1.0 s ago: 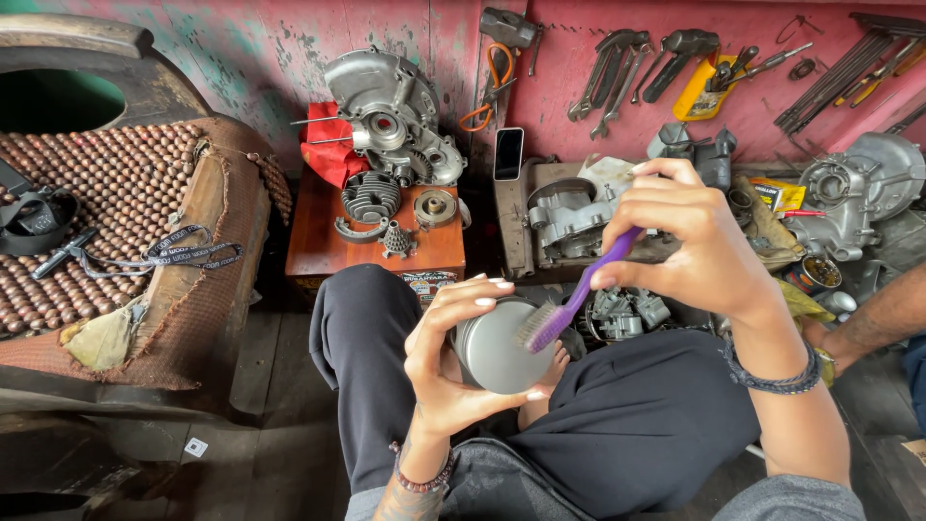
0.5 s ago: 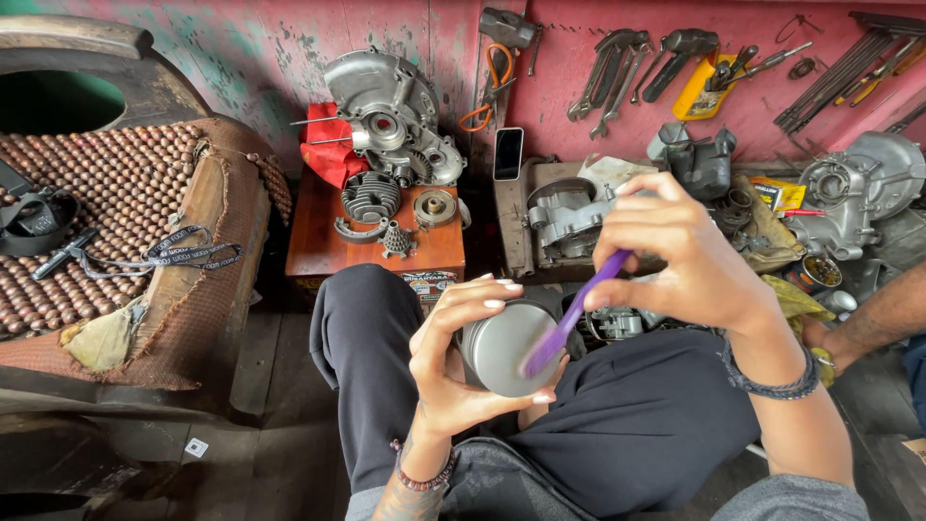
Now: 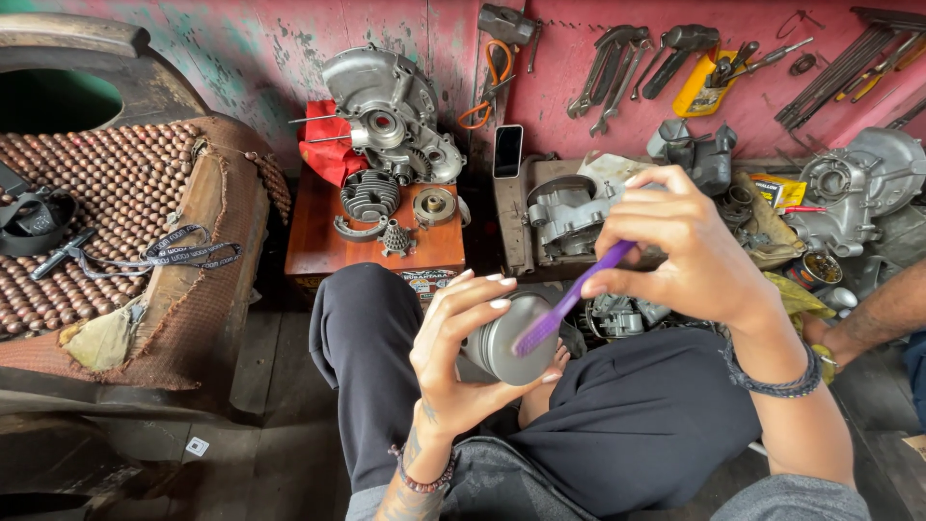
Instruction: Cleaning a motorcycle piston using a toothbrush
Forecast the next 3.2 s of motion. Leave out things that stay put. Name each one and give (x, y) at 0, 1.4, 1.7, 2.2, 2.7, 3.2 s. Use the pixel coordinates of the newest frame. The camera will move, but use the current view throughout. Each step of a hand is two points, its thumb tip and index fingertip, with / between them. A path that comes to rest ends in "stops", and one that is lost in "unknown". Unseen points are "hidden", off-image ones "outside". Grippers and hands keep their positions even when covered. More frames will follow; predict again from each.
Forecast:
purple toothbrush: (573, 297) (575, 325) (578, 316) (576, 317) (588, 294) (581, 311)
right hand: (582, 296)/(610, 267) (583, 322)/(611, 290) (587, 313)/(611, 283) (587, 316)/(609, 283) (590, 301)/(614, 264) (585, 311)/(611, 274)

